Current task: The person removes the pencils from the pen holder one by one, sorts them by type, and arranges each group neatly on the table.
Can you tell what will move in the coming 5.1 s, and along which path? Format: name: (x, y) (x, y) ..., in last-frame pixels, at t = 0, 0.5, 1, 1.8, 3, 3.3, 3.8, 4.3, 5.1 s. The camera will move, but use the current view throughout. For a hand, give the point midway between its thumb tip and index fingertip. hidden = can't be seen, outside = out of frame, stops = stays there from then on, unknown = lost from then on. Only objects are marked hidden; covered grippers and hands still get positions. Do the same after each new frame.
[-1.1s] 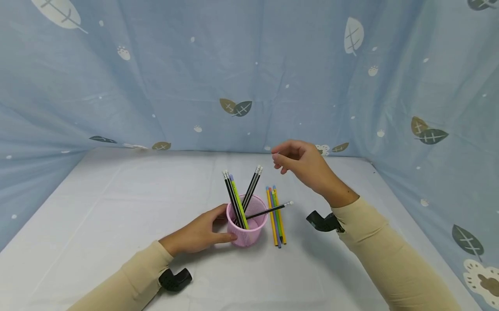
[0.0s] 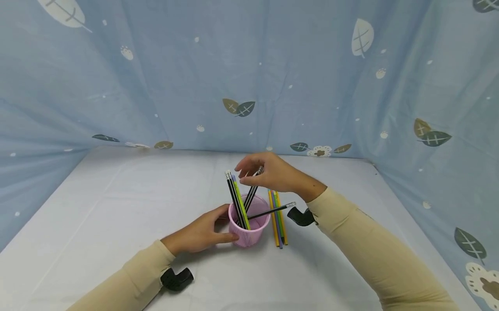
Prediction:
neon green pencil with purple eraser: (241, 203) (242, 203) (242, 204) (245, 197) (295, 147) (317, 154) (312, 176) (291, 199) (286, 214)
right hand: (237, 177) (233, 184) (232, 187) (241, 175) (321, 119) (344, 133) (329, 153) (292, 179) (282, 197)

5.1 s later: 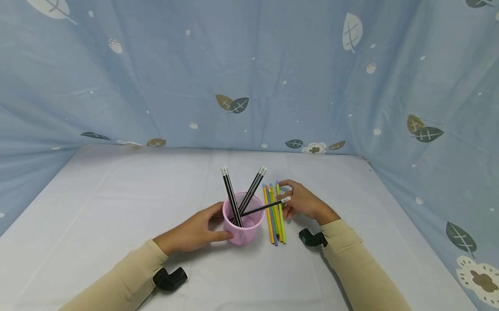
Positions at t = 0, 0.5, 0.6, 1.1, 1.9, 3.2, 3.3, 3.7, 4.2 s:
black pencil with white eraser: (230, 197) (230, 197) (230, 197) (230, 197) (230, 197) (230, 198) (229, 197) (228, 193) (223, 186)
left hand: (234, 223) (234, 223) (234, 222) (234, 222) (228, 192) (230, 191) (229, 190) (229, 186) (223, 177)
right hand: (277, 194) (273, 193) (273, 193) (259, 202) (241, 210) (236, 215) stops

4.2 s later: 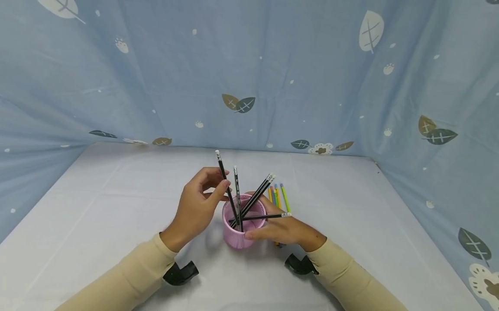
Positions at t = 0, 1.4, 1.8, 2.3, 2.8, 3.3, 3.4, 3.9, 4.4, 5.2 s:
black pencil with white eraser: (227, 187) (212, 184) (214, 193) (212, 202) (208, 213) (206, 217) stops
left hand: (227, 178) (210, 163) (214, 173) (214, 184) (210, 194) (207, 198) (206, 198) (212, 185) (232, 188) (240, 195)

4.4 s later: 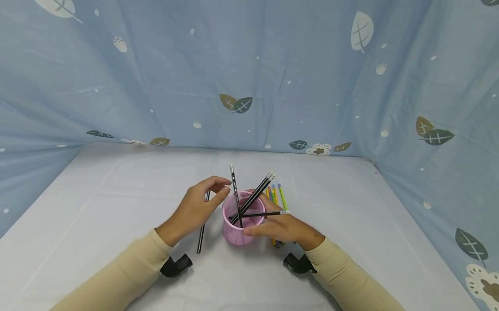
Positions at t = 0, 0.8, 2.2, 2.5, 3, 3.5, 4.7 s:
black pencil with white eraser: (237, 196) (237, 197) (203, 167) (198, 174) (197, 201) (197, 211) (201, 234)
left hand: (229, 187) (237, 195) (198, 157) (192, 154) (197, 183) (199, 192) (214, 185)

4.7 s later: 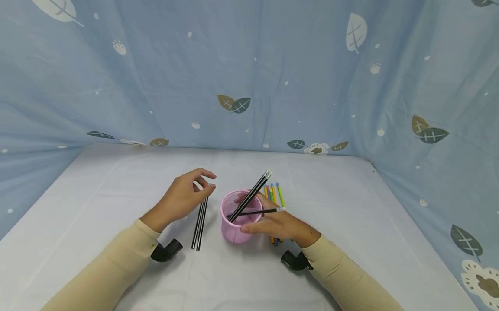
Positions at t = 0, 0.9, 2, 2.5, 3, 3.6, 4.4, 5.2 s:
black pencil with white eraser: (248, 196) (248, 196) (246, 189) (236, 174) (210, 166) (198, 188) (196, 203) (194, 214)
left hand: (213, 184) (250, 187) (250, 188) (237, 168) (208, 150) (198, 165) (200, 185) (199, 193)

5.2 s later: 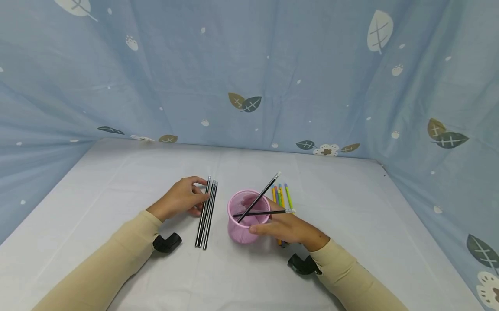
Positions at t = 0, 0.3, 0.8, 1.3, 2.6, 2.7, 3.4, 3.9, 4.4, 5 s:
black pencil with white eraser: (203, 212) (205, 214) (214, 231) stops
black pencil with white eraser: (259, 197) (259, 197) (259, 197) (259, 197) (257, 196) (257, 196) (253, 183) (234, 168) (203, 168) (195, 203)
left hand: (206, 191) (207, 191) (223, 177) (256, 186) (261, 195) (261, 195) (256, 179) (234, 161) (201, 155) (197, 187)

